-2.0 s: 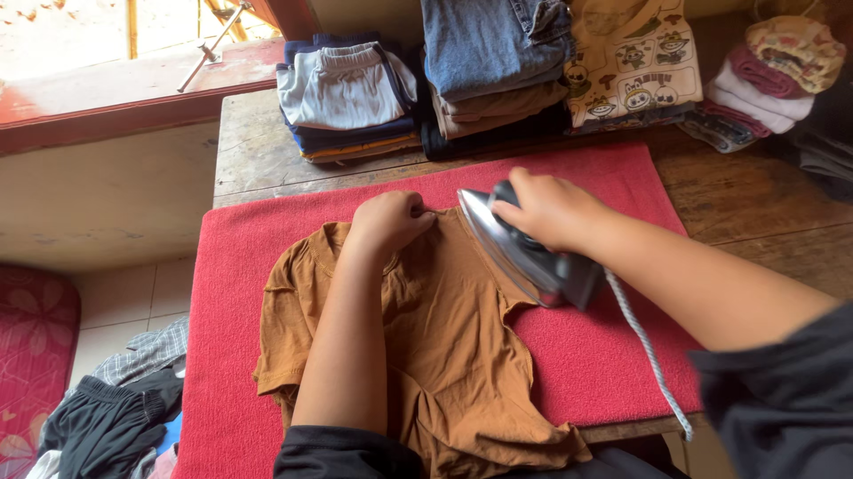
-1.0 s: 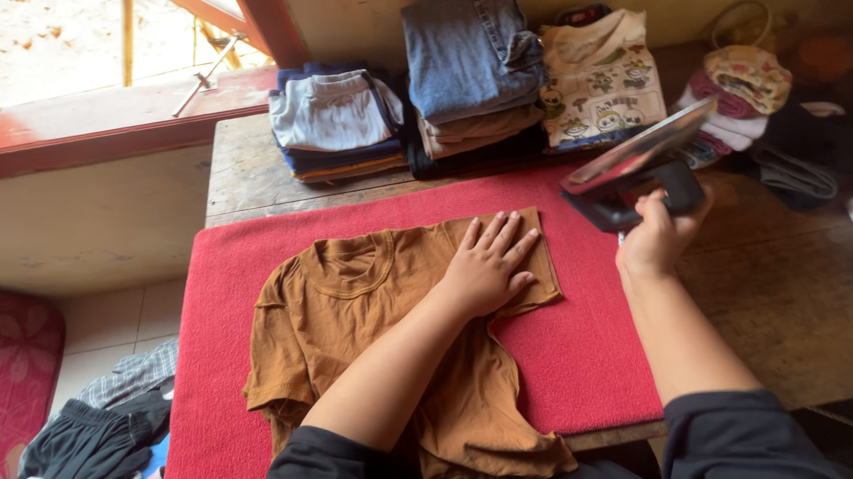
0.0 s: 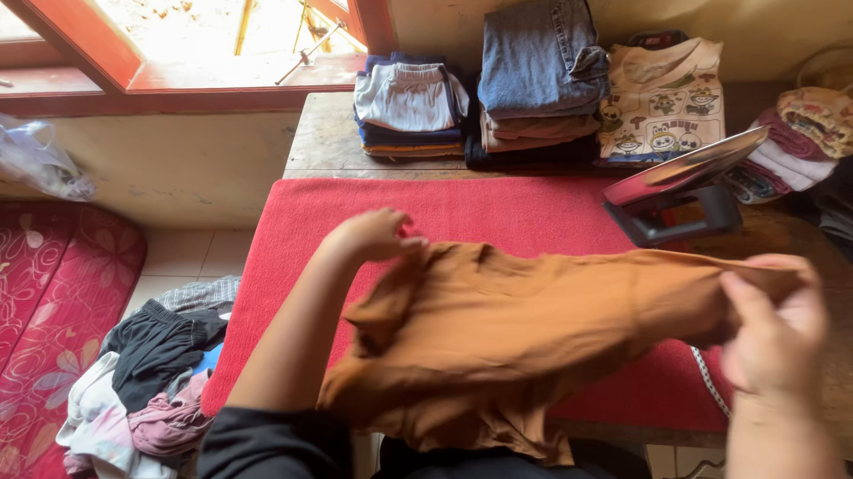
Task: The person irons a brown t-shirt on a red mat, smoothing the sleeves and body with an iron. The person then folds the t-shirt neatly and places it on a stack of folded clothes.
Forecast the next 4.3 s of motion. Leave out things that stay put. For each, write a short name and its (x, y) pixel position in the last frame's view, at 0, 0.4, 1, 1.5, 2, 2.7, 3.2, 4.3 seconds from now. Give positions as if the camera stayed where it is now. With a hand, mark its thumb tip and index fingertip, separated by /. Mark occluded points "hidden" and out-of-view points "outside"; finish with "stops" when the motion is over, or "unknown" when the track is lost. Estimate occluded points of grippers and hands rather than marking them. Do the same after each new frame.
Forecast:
brown t-shirt: (513, 339) (546, 347) (677, 332) (632, 375) (620, 322) (617, 310) (608, 303) (626, 323)
left hand: (430, 245)/(412, 226) (427, 287)/(413, 286) (427, 201)/(422, 195) (447, 256)/(435, 250) (428, 231)/(413, 226) (428, 268)/(414, 275) (434, 270)/(421, 269) (477, 258)/(468, 211)
right hand: (731, 281)/(755, 272) (815, 285)/(817, 276) (843, 314)/(848, 314) (532, 247)/(528, 237) (466, 217)/(471, 206) (445, 187)/(450, 188) (441, 186)/(445, 186) (499, 214)/(503, 205)

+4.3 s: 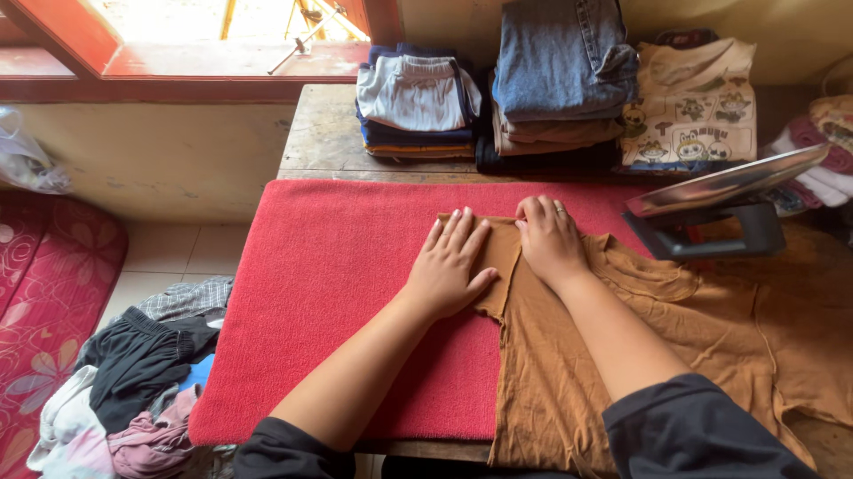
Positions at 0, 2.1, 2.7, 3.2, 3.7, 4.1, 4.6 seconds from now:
brown t-shirt: (653, 343) (618, 361) stops
black and silver clothes iron: (716, 209) outside (458, 243) (473, 232) (473, 229) (461, 260) (452, 256)
left hand: (495, 269)/(487, 219) (486, 262)/(476, 211) (382, 193)/(386, 185) (378, 190)/(381, 180) (376, 190)/(380, 179) stops
right hand: (518, 222)/(523, 212) outside (472, 231)/(453, 235) (489, 233)/(469, 233) (481, 230)/(470, 232) (469, 268)/(462, 269) (466, 255)/(453, 257)

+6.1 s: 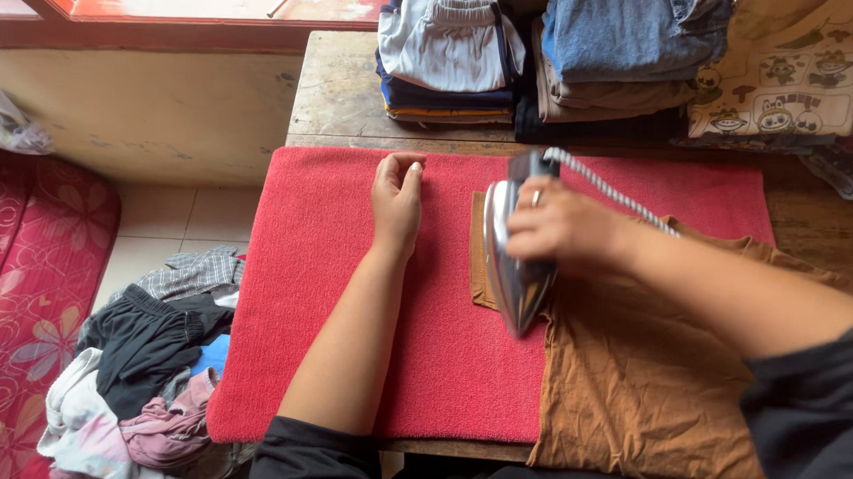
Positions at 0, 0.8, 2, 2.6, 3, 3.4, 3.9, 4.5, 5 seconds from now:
brown t-shirt: (666, 359) (666, 359) (676, 354) (659, 369) (642, 371) (611, 436) (547, 332) (540, 339) (536, 341)
black and silver clothes iron: (520, 246) (521, 197) (816, 182) stops
left hand: (417, 165)/(423, 161) (375, 158)/(396, 150) (539, 214)/(541, 189) (494, 256)/(489, 254) (465, 329)/(464, 323) (304, 338)/(318, 334) (428, 261)/(412, 235) (403, 359)/(377, 356) (388, 389)/(369, 372)
right hand: (542, 248)/(520, 254) (539, 170)/(520, 163) (842, 247)/outside (818, 308)/(815, 285) (757, 303)/(758, 277) outside (721, 293)/(724, 285) (703, 347)/(708, 352) (686, 387)/(707, 387)

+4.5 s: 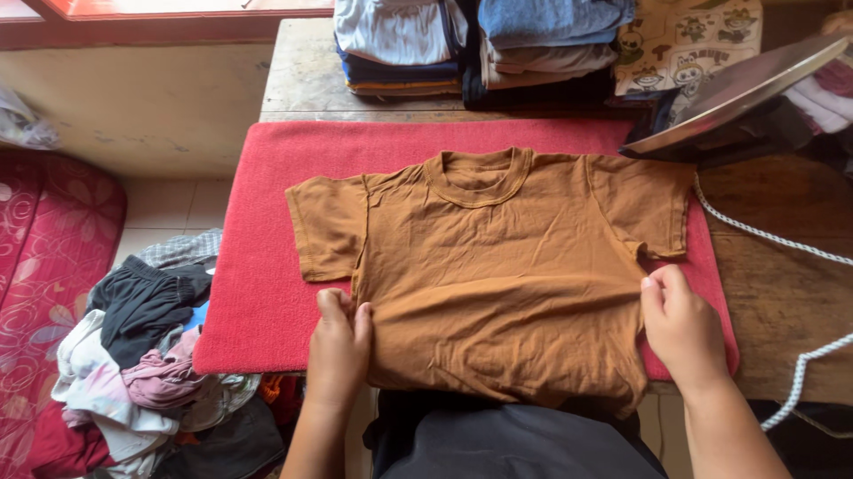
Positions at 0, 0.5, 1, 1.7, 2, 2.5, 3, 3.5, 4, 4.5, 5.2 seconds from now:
brown t-shirt: (493, 282) (490, 284) (500, 293) (515, 293) (527, 294) (529, 293) (502, 290) (496, 288) (489, 293) (494, 300) (494, 300)
black and silver clothes iron: (733, 109) (733, 109) (733, 109) (733, 109) (733, 109) (733, 109) (733, 109) (733, 109) (733, 109) (733, 109) (691, 193)
left hand: (365, 305)/(341, 303) (351, 330)/(333, 316) (361, 343)/(353, 332) (533, 175)/(528, 163) (530, 168)/(527, 160) (529, 159)/(522, 155) (410, 150)/(408, 151) (379, 180)/(362, 187) (382, 180)/(354, 177) (468, 237)/(455, 187) (451, 218)/(444, 179)
right hand: (646, 281)/(653, 287) (631, 319)/(650, 319) (639, 337)/(650, 323) (586, 206)/(580, 194) (592, 210)/(586, 190) (565, 212)/(576, 175) (521, 209)/(526, 172) (429, 228)/(423, 192) (422, 232)/(421, 179) (720, 190)/(812, 172) (746, 181)/(754, 157)

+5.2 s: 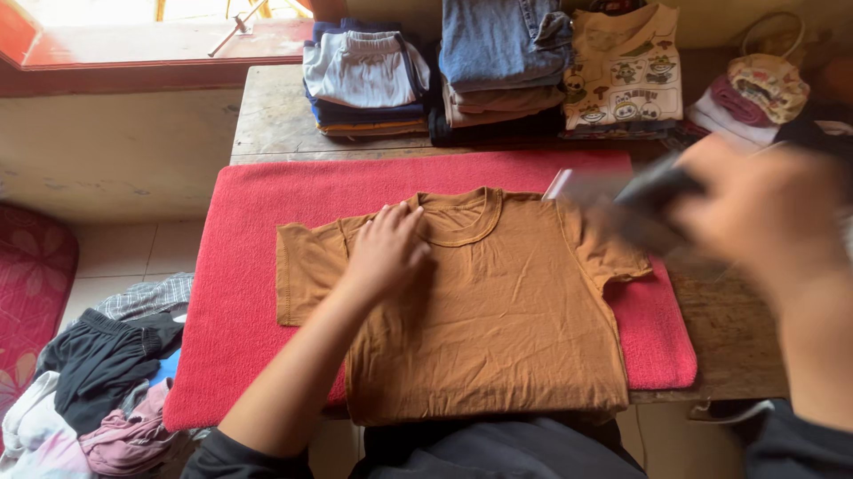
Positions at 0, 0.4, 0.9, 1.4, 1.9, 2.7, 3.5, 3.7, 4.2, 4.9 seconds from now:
black and silver clothes iron: (640, 213) (465, 300) (440, 276) (415, 277) (413, 270) (409, 262) (416, 277) (420, 277) (424, 277) (414, 321)
left hand: (425, 244)/(416, 207) (349, 217)/(342, 215) (332, 219)/(319, 220) (330, 215)/(319, 216) (327, 213)/(315, 215) (327, 215)/(317, 216) (327, 214)/(317, 216) (327, 214)/(317, 216) (319, 220)/(308, 221) (307, 216)/(292, 216)
right hand: (686, 201)/(690, 180) (454, 296)/(465, 268) (432, 272)/(439, 248) (385, 245)/(402, 242) (381, 235)/(398, 233) (378, 251)/(392, 216) (402, 277)/(376, 199) (398, 272)/(384, 196) (407, 268)/(397, 208) (403, 323)/(413, 302)

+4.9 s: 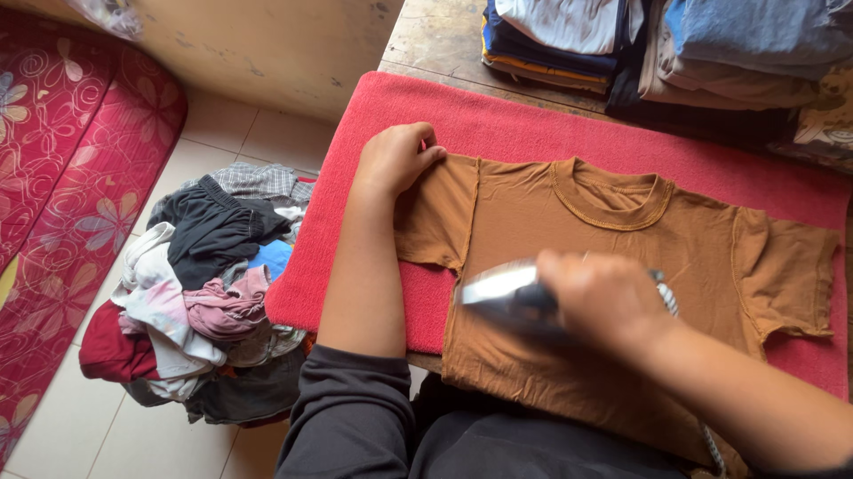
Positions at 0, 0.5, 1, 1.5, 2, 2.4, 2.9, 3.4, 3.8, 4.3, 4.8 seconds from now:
black and silver clothes iron: (540, 299) (554, 282) (596, 295) (717, 323) (740, 370) (721, 289) (714, 301) (714, 288) (606, 310) (566, 277) (569, 262)
left hand: (444, 151)/(427, 146) (445, 149)/(428, 146) (450, 154)/(435, 144) (589, 280)/(627, 225) (715, 213)/(707, 197) (670, 175)/(656, 167) (645, 174)/(641, 167) (645, 172)/(641, 164) (566, 172)/(556, 161) (511, 172)/(502, 165) (496, 159)/(473, 167)
right hand: (531, 298)/(551, 281) (558, 277)/(574, 261) (603, 288)/(621, 268) (748, 309)/(779, 295) (746, 334)/(741, 324) (748, 240)/(744, 247) (730, 254)/(728, 259) (747, 239)/(746, 246) (603, 282)/(599, 270) (562, 235)/(566, 234) (568, 216)/(570, 217)

